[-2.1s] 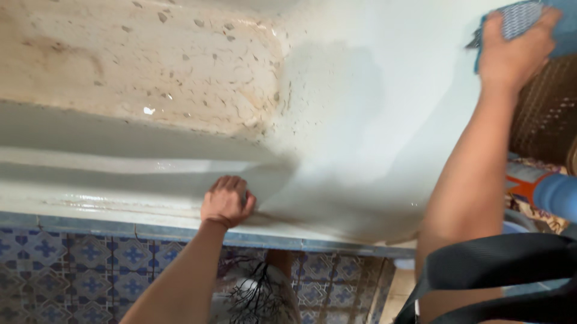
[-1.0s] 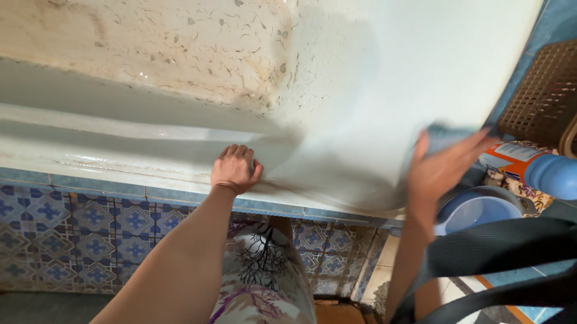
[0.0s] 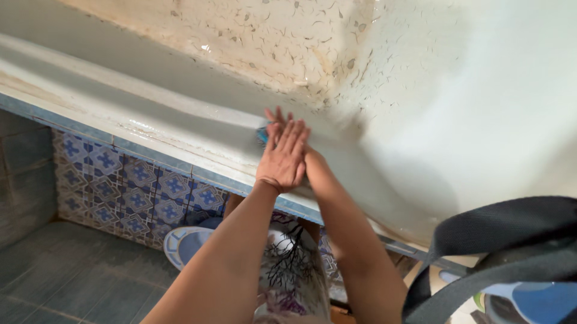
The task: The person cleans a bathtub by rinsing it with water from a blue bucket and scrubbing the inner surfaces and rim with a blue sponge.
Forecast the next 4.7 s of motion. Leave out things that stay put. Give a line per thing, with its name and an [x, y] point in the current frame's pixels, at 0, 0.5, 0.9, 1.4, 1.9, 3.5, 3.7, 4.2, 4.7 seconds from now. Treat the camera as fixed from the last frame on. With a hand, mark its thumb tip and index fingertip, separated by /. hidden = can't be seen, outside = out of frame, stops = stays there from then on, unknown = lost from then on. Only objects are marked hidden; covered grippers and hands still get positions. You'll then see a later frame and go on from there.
blue sponge: [265, 135] [346, 151] [547, 7] [378, 153] [570, 57] outside outside outside outside
left hand: [302, 163]/[305, 127] [307, 156]/[306, 133] [304, 155]/[303, 133] [308, 155]/[306, 133] [301, 158]/[300, 136] [303, 141]/[303, 119] [304, 138]/[304, 117] [303, 133]/[301, 115] [307, 135]/[305, 118]
right hand: [281, 134]/[287, 116] [336, 147]/[339, 123] [536, 9]/outside [366, 153]/[375, 133] [523, 57]/outside outside outside outside outside

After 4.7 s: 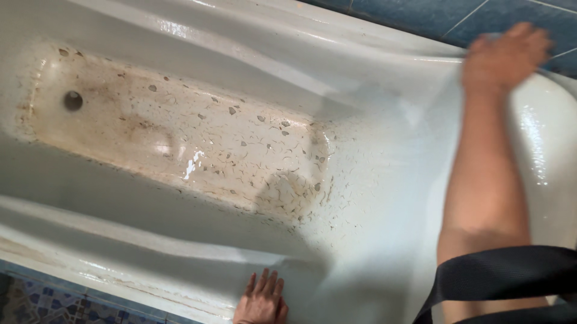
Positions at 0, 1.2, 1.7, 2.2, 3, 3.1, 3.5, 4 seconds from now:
blue sponge: [498, 43] outside [428, 62] [251, 7] [423, 53] [402, 49] [309, 13] [357, 32]
left hand: [279, 300]/[277, 280] [272, 312]/[270, 289] [277, 311]/[273, 285] [285, 302]/[282, 287] [241, 285]/[242, 264] [208, 273]/[204, 251] [179, 273]/[179, 251] [179, 273]/[178, 250]
right hand: [484, 35]/[527, 31] outside [413, 84]/[441, 43] [249, 35]/outside [404, 67]/[440, 50] [395, 45]/[413, 43] [295, 25]/[312, 6] [348, 43]/[361, 28]

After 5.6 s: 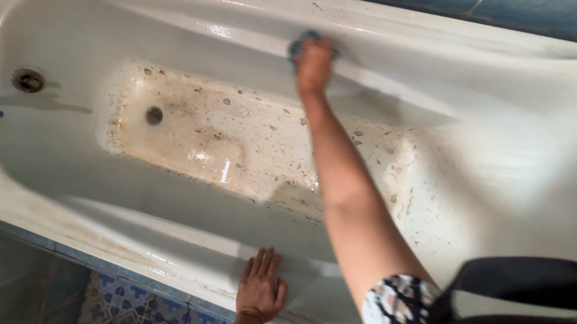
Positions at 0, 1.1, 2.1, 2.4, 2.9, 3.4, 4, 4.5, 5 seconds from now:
blue sponge: [310, 49] [316, 56] [548, 119] [442, 206] [467, 225] [359, 267] [378, 295] [228, 271] [286, 281]
left hand: [279, 281]/[276, 256] [271, 284]/[269, 258] [259, 301]/[264, 272] [263, 310]/[265, 283] [264, 300]/[265, 278] [266, 298]/[265, 276] [259, 299]/[258, 274] [256, 305]/[246, 275] [157, 292]/[131, 284]
right hand: [312, 51]/[309, 48] [308, 61]/[315, 49] [546, 141]/[553, 130] [433, 214]/[437, 205] [450, 242]/[450, 230] [358, 267]/[362, 261] [366, 302]/[367, 284] [246, 271]/[233, 262] [275, 290]/[276, 264]

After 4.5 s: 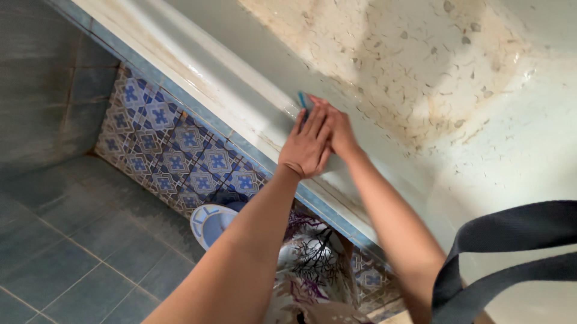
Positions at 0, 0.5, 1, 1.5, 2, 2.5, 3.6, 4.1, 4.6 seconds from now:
blue sponge: [305, 103] [352, 139] [256, 58] [277, 97] [249, 49] [300, 118] [268, 116] [211, 41] [250, 63]
left hand: [328, 143]/[330, 109] [230, 92]/[207, 67] [186, 60]/[159, 49] [204, 70]/[174, 55] [205, 69]/[176, 54] [206, 73]/[175, 57] [205, 96]/[195, 79] [203, 91]/[187, 78] [210, 85]/[185, 79]
right hand: [326, 108]/[312, 95] [336, 144]/[345, 121] [247, 70]/[255, 46] [279, 101]/[277, 78] [245, 65]/[251, 38] [295, 126]/[301, 112] [265, 131]/[273, 102] [209, 63]/[217, 30] [246, 82]/[256, 59]

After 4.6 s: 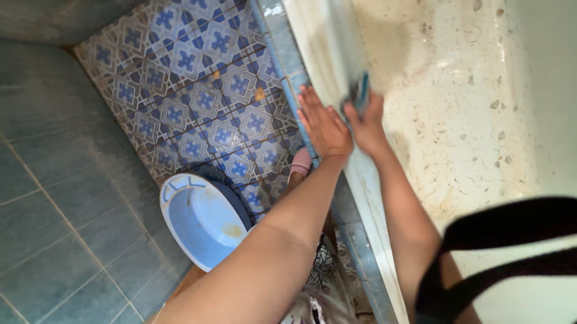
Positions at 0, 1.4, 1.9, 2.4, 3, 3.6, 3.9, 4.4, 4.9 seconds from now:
blue sponge: [362, 93] [400, 141] [402, 148] [400, 151] [432, 225] [377, 123] [411, 185] [398, 156] [411, 164]
left hand: [332, 104]/[307, 86] [333, 101]/[300, 86] [338, 102]/[306, 86] [335, 103]/[303, 89] [386, 124]/[390, 94] [396, 181]/[401, 167] [395, 180]/[399, 169] [399, 183]/[403, 169] [399, 184]/[402, 172]
right hand: [348, 108]/[368, 91] [396, 147]/[396, 140] [399, 158]/[393, 160] [408, 151]/[397, 156] [437, 221]/[434, 224] [384, 134]/[380, 131] [412, 188]/[410, 188] [396, 155]/[395, 154] [405, 176]/[405, 161]

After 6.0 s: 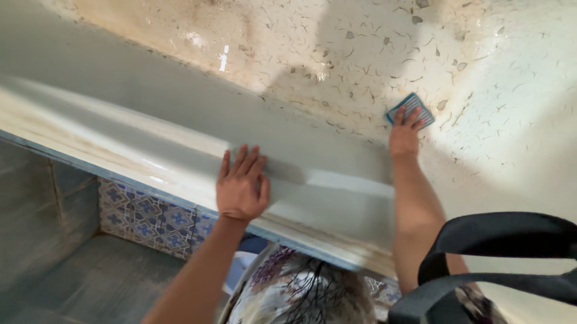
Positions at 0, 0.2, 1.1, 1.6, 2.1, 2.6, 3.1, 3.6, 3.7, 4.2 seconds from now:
blue sponge: [409, 113] [439, 93] [445, 54] [490, 38] [483, 33] [439, 52] [334, 67] [325, 117] [290, 109] [253, 96]
left hand: [261, 178]/[262, 159] [255, 177]/[259, 157] [274, 151]/[272, 143] [360, 171]/[365, 150] [332, 184]/[339, 165] [309, 175]/[316, 158] [268, 149]/[268, 141] [257, 155]/[253, 152] [255, 156]/[251, 152] [246, 157]/[242, 156]
right hand: [397, 131]/[404, 109] [424, 111]/[435, 84] [440, 82]/[429, 48] [469, 65]/[477, 28] [464, 54]/[471, 15] [434, 83]/[424, 50] [329, 96]/[323, 78] [322, 123]/[325, 120] [289, 109]/[290, 108] [255, 101]/[248, 92]

